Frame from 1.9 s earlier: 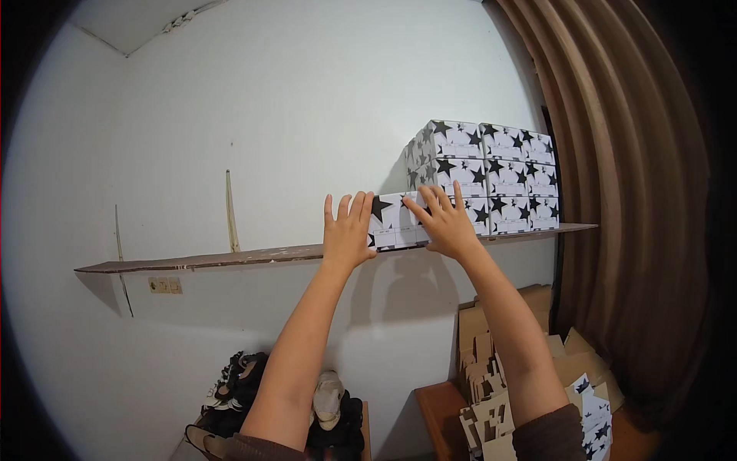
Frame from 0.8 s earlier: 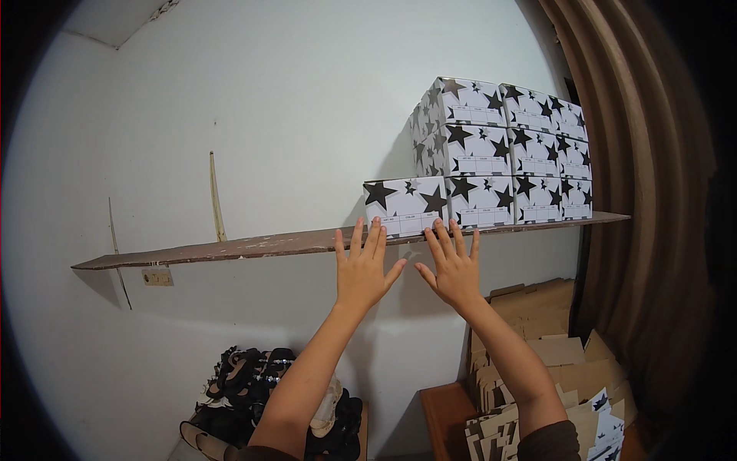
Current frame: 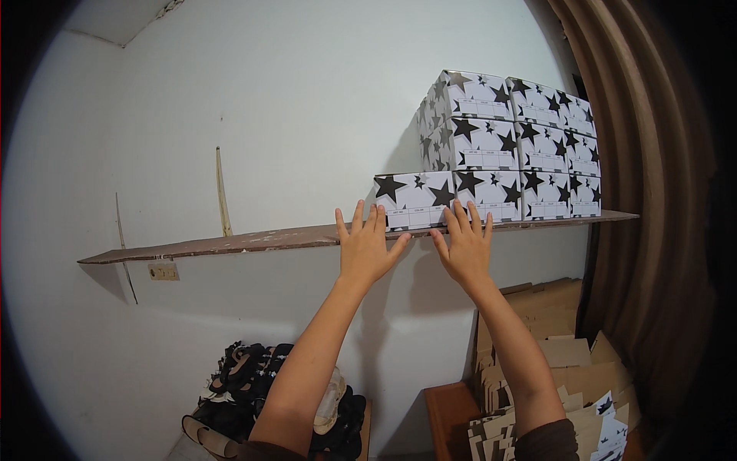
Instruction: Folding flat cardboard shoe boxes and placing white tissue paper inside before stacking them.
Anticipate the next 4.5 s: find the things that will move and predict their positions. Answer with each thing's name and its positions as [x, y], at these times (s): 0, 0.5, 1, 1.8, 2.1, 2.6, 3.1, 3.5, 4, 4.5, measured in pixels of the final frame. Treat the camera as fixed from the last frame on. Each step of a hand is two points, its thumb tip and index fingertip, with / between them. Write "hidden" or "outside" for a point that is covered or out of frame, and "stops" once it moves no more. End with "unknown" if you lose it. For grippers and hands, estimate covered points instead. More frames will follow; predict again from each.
foldable star-patterned cardboard shoe box: [599, 431] [599, 431] [599, 431] [599, 431] outside outside hidden hidden hidden hidden
left hand: [406, 235]/[377, 207] [440, 328]/[437, 300] outside unknown
right hand: [433, 233]/[449, 211] [462, 315]/[469, 300] outside unknown

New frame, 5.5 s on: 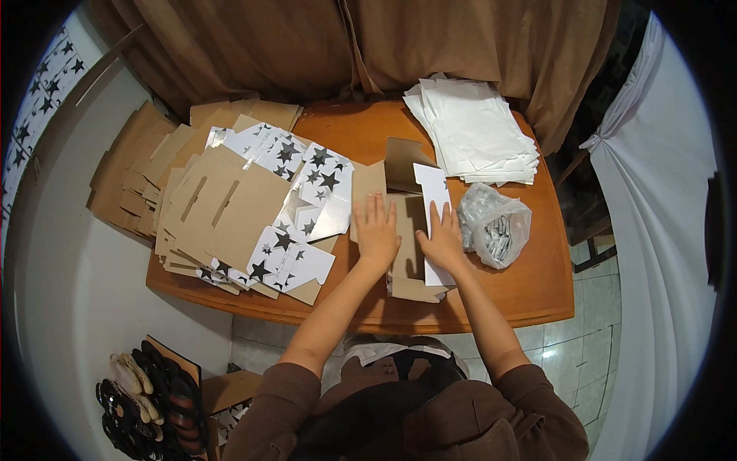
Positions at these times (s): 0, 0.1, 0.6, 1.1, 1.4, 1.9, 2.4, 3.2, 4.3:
right hand: [424, 233]/[436, 202] [420, 239]/[436, 206] [420, 239]/[430, 212] [410, 193]/[412, 164] [407, 191]/[410, 163] [427, 238]/[436, 213] [427, 234]/[434, 212] [431, 227]/[431, 208] [421, 212]/[431, 190]

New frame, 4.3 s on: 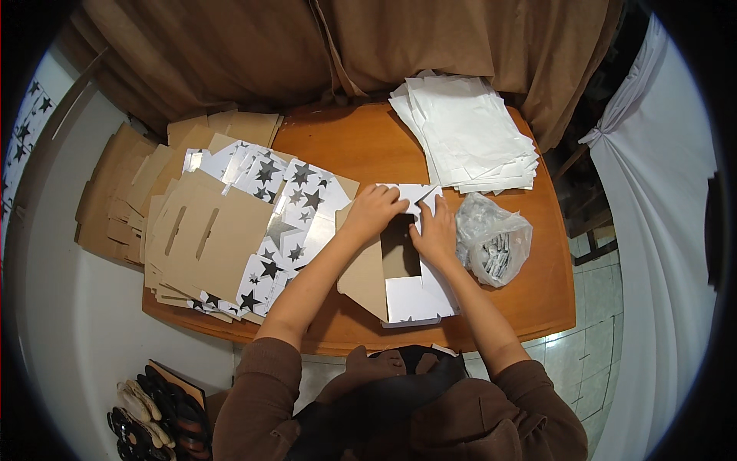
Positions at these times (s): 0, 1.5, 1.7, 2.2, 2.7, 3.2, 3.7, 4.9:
foldable star-patterned cardboard shoe box: [407, 254] [404, 253] [402, 254] [397, 265] [394, 290] [404, 304] [404, 313] [401, 296]
left hand: [393, 209]/[403, 206] [395, 219]/[401, 210] [387, 226]/[396, 208] [369, 241]/[372, 218] [356, 274]/[352, 251] [357, 305]/[348, 285] [354, 351]/[358, 337] [375, 323]/[373, 305]
right hand: [413, 228]/[423, 203] [424, 226]/[422, 196] [415, 247]/[428, 214] [418, 264]/[419, 228] [419, 281]/[391, 264] [437, 309]/[435, 288] [461, 340]/[460, 330] [427, 320]/[428, 298]

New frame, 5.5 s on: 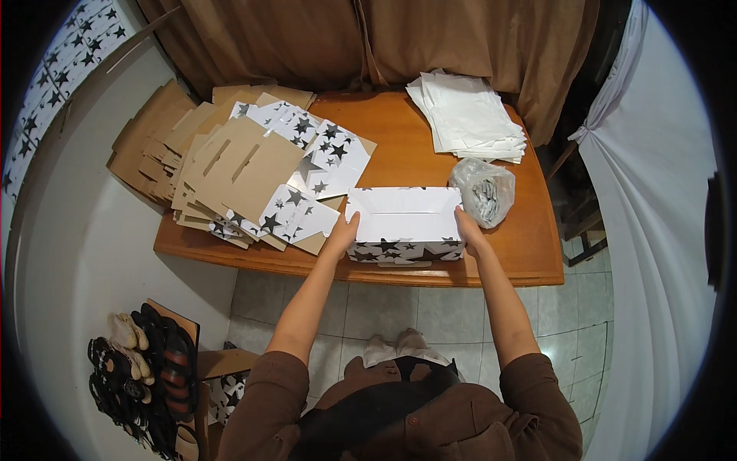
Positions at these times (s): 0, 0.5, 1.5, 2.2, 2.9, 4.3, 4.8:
foldable star-patterned cardboard shoe box: [405, 224] [400, 179] [394, 216] [390, 203] [388, 205] [389, 195] [391, 195]
left hand: [357, 210]/[353, 209] [308, 147]/[325, 162] [346, 236]/[328, 225] [413, 241]/[375, 206] [351, 225]/[346, 220] [329, 213]/[334, 210] [339, 216]/[339, 224]
right hand: [457, 207]/[453, 210] [466, 178]/[466, 161] [456, 236]/[455, 231] [433, 213]/[435, 209] [440, 202]/[436, 196] [400, 213]/[393, 189] [361, 231]/[349, 226]

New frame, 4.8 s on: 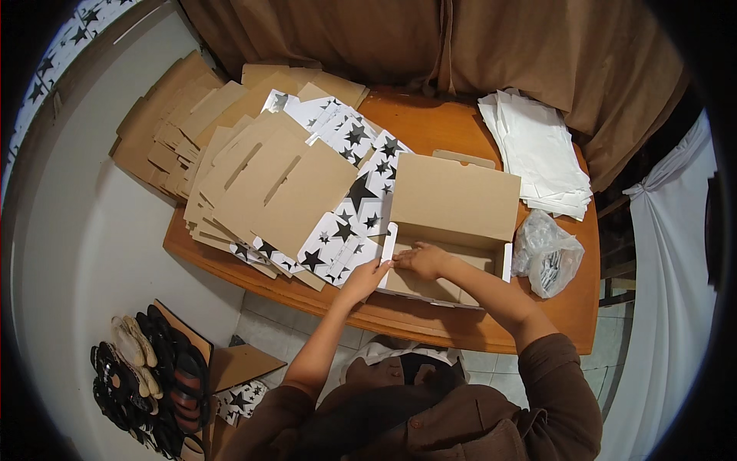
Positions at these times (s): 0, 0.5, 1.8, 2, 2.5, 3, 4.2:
left hand: [390, 260]/[385, 264] [388, 261]/[377, 270] [383, 263]/[381, 255] [395, 280]/[387, 252] [401, 304]/[412, 291] [430, 306]/[438, 290] [484, 303]/[489, 296]
right hand: [410, 275]/[396, 264] [389, 225]/[395, 228] [400, 298]/[394, 286] [401, 304]/[398, 291] [461, 314]/[459, 294] [491, 313]/[486, 294] [506, 292]/[498, 287]

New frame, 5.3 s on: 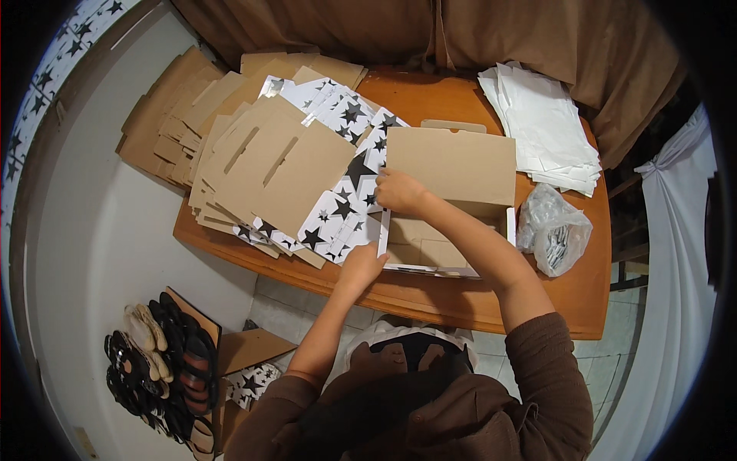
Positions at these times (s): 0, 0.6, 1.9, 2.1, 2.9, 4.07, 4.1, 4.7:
white tissue paper sheet: [542, 128] [542, 128] [542, 128] [544, 125] [540, 173] [446, 226] [446, 226] [442, 230]
left hand: [387, 255]/[374, 253] [393, 247]/[376, 243] [537, 196]/[524, 189] [552, 191]/[546, 184] [528, 172]/[530, 175] [365, 248]/[348, 240] [366, 248]/[346, 237] [426, 255]/[443, 215]
right hand: [389, 200]/[390, 200] [436, 202]/[428, 191] [549, 176]/[541, 155] [542, 167]/[534, 150] [559, 233]/[554, 225] [524, 268]/[512, 262] [524, 267]/[512, 260] [458, 256]/[447, 223]

